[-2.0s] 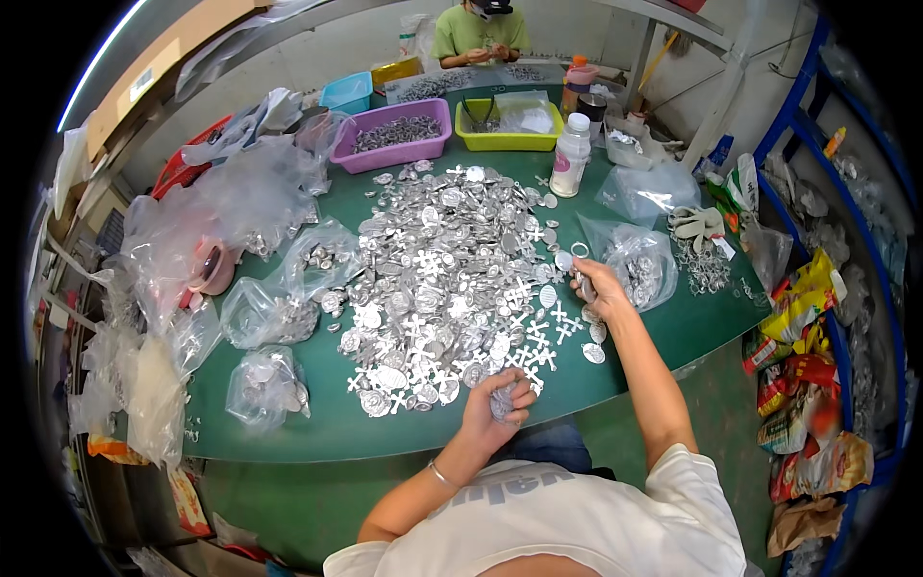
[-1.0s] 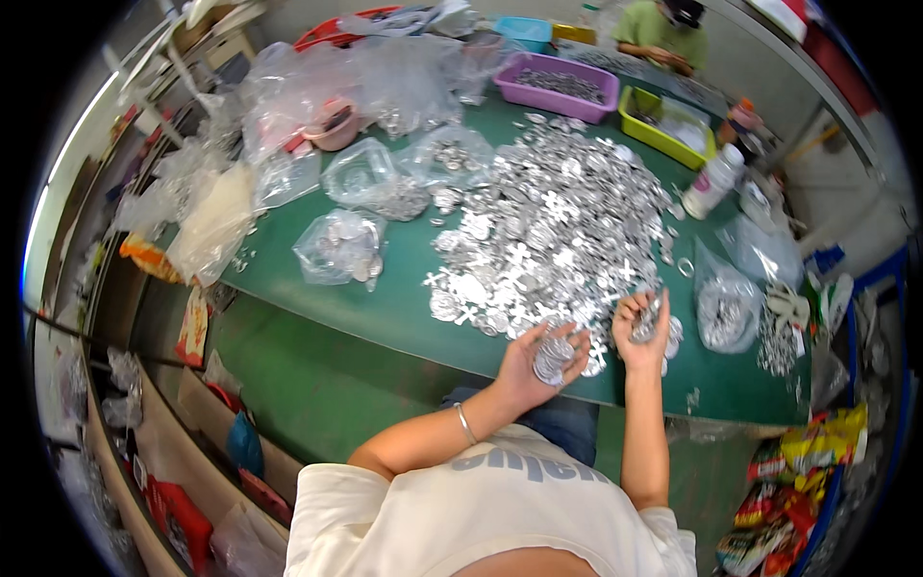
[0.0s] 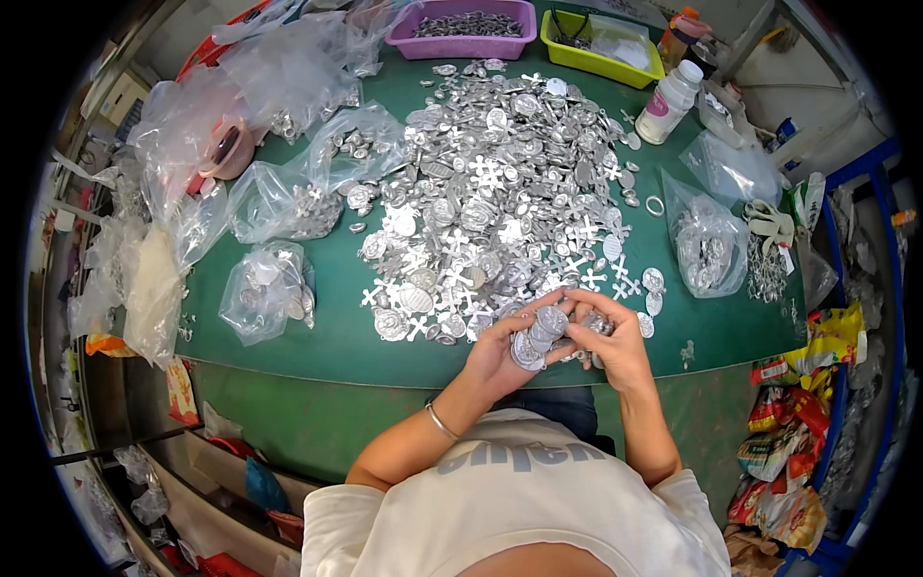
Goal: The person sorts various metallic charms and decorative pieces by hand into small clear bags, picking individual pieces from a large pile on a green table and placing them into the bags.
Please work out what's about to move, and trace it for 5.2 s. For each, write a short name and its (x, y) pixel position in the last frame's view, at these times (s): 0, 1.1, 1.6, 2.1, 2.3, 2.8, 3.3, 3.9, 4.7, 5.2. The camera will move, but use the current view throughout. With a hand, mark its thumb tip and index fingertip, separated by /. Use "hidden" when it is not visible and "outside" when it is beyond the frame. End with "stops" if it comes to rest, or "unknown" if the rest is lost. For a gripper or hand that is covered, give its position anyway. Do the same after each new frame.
clear plastic bag of oval medals: (268, 291) (268, 291) (286, 280) (284, 287) (283, 288) (273, 275) (263, 286) stops
handful of large oval medals: (537, 338) (430, 323) (253, 279) hidden hidden hidden hidden hidden hidden hidden
handful of silver medals: (594, 326) (710, 266) hidden hidden hidden hidden hidden hidden hidden hidden
left hand: (528, 314)/(562, 292) (404, 301)/(417, 285) (248, 275)/(233, 256) (262, 306)/(255, 277) (245, 313)/(228, 304) (216, 265)/(215, 259) (246, 290)/(216, 273) (463, 276)/(469, 249) (436, 289)/(421, 266) (386, 259)/(400, 248)
right hand: (568, 329)/(566, 301) (724, 266)/(733, 256) (666, 264)/(665, 242) (611, 282)/(605, 263) (599, 285)/(594, 266) (584, 296)/(578, 277) (564, 315)/(560, 296) (535, 278)/(528, 265) (541, 287)/(549, 259) (543, 283)/(528, 253)

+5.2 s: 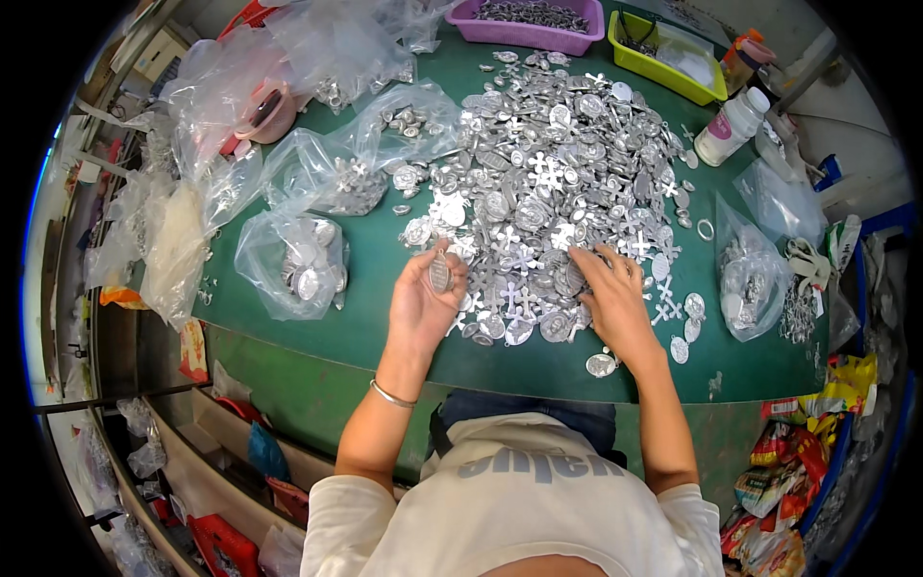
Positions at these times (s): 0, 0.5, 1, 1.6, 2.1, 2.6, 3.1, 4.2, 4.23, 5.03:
handful of large oval medals: (440, 273) (469, 308) (432, 291) (436, 293) (388, 312) (426, 318) (406, 304) (453, 239) (462, 231) (527, 329)
handful of silver medals: hidden (627, 261) (596, 309) hidden hidden hidden (551, 293) (577, 223) (585, 228) (567, 302)
left hand: (429, 249)/(444, 239) (489, 305)/(483, 294) (455, 295)/(438, 286) (460, 294)/(453, 276) (390, 286)/(397, 287) (443, 326)/(425, 301) (430, 300)/(403, 287) (486, 245)/(477, 218) (491, 238)/(477, 211) (527, 284)/(553, 288)
right hand: (587, 295)/(576, 262) (630, 267)/(620, 256) (580, 306)/(581, 296) (563, 344)/(563, 321) (504, 349)/(503, 328) (490, 349)/(486, 333) (537, 283)/(536, 272) (578, 205)/(566, 207) (584, 205)/(571, 208) (536, 301)/(542, 261)

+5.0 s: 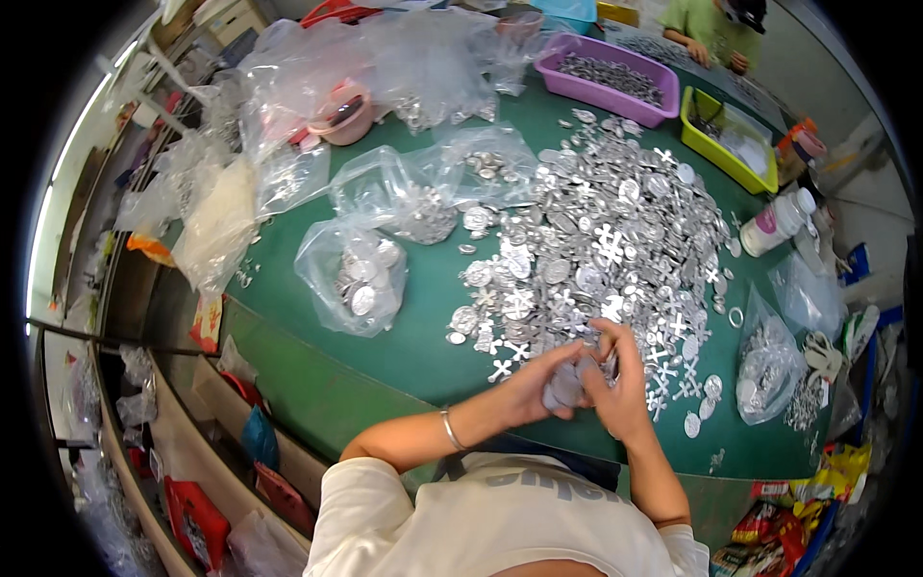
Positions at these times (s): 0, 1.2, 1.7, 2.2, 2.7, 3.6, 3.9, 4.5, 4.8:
handful of silver medals: (607, 368) (651, 360) (657, 351) hidden hidden (677, 375) (755, 396) hidden hidden
left hand: (573, 345)/(594, 351) (347, 264)/(341, 235) (581, 352)/(586, 330) (551, 320)/(559, 304) (574, 354)/(576, 344) (573, 328)/(581, 319) (583, 342)/(583, 324) stops
right hand: (581, 363)/(592, 327) (639, 364)/(653, 341) (654, 350)/(656, 331) (594, 367)/(599, 334) (620, 359)/(622, 346) (705, 352)/(681, 333) (774, 379)/(762, 370) (701, 394)/(721, 379) (696, 380)/(713, 362)

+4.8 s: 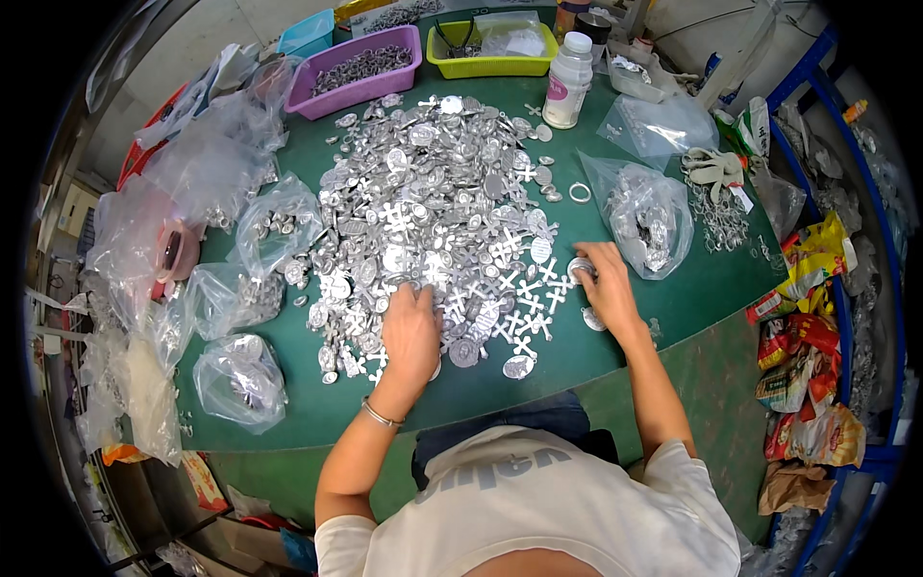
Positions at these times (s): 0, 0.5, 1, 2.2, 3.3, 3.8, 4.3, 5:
handful of large oval medals: hidden hidden (480, 367) (495, 432) (372, 379) (416, 415) (454, 442) (431, 471)
left hand: (438, 317)/(427, 294) (438, 316)/(422, 297) (504, 362)/(505, 354) (494, 404)/(509, 413) (389, 376)/(377, 367) (444, 420)/(431, 401) (443, 417)/(464, 414) (427, 441)/(448, 443)
right hand: (578, 275)/(581, 249) (586, 325)/(601, 278) (592, 362)/(599, 324) (504, 430)/(494, 415) (466, 429)/(446, 398) (481, 423)/(465, 404) (459, 463)/(435, 438) (343, 372)/(328, 355)

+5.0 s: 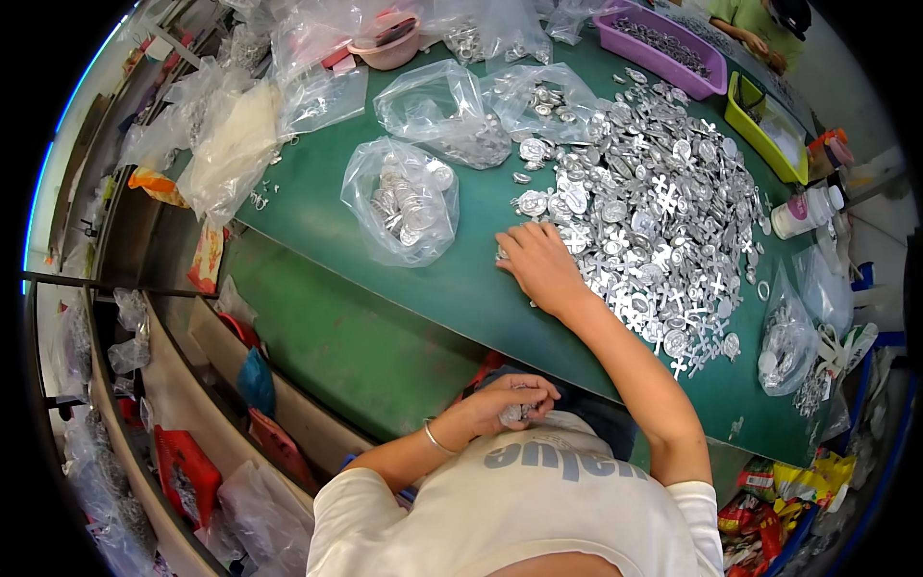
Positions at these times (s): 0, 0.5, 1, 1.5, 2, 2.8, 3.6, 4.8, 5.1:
handful of large oval medals: (516, 414) (508, 369) (510, 316) (382, 209) hidden hidden hidden hidden hidden
few oval silver medals: hidden hidden hidden hidden hidden (613, 299) (629, 223) (639, 229) (622, 256)
stack of oval silver medals: hidden hidden hidden (633, 259) (671, 297) (671, 325) (740, 296) (715, 252) (708, 240)
left hand: (539, 386)/(550, 400) (521, 330)/(536, 340) (495, 281)/(527, 274) (371, 189)/(363, 171) (533, 274)/(541, 244) (618, 291)/(625, 283) (621, 233)/(624, 202) (638, 227)/(641, 219) (633, 228)/(642, 238)
right hand: (504, 268)/(503, 242) (592, 299)/(582, 275) (612, 282)/(629, 246) (623, 278)/(636, 247) (669, 288)/(671, 267) (666, 309)/(653, 291) (728, 284)/(731, 271) (686, 243)/(684, 239) (703, 237)/(704, 235)

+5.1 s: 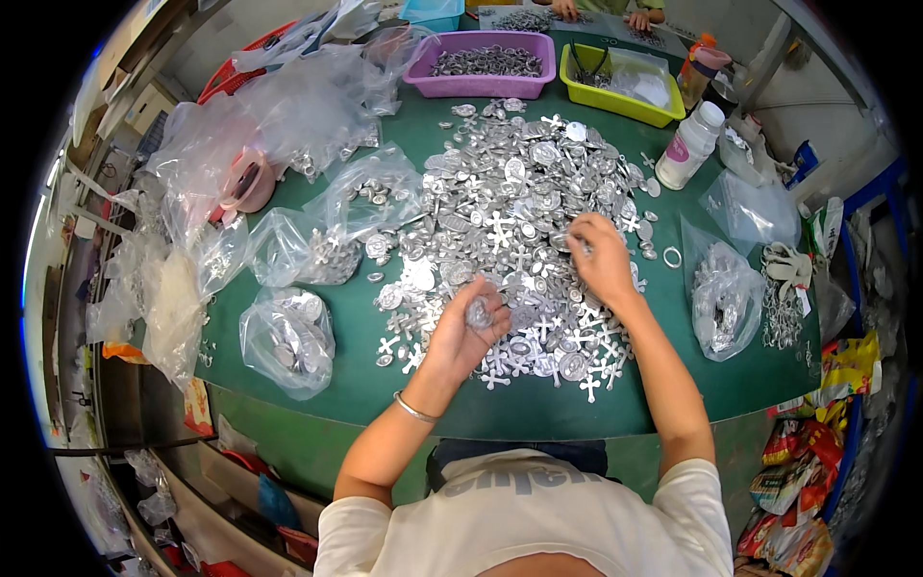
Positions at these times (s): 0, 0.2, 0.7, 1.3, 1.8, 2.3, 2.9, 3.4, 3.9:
few oval silver medals: (480, 312) (485, 282) (498, 283) (514, 285) (532, 321) hidden hidden hidden hidden
stack of oval silver medals: (581, 244) (602, 248) (591, 258) (577, 270) (575, 322) (592, 337) (738, 304) hidden hidden
left hand: (480, 281)/(495, 284) (500, 268)/(508, 265) (510, 203)/(502, 187) (501, 262)/(522, 265) (528, 303)/(530, 283) (605, 366)/(602, 301) (557, 354)/(578, 346) (596, 348)/(606, 319) (708, 264)/(705, 257)
right hand: (574, 244)/(575, 241) (606, 224)/(595, 212) (533, 208)/(555, 188) (593, 235)/(578, 241) (596, 298)/(578, 289) (609, 311)/(598, 301) (748, 292)/(755, 285) (736, 314)/(751, 314) (766, 295)/(763, 286)

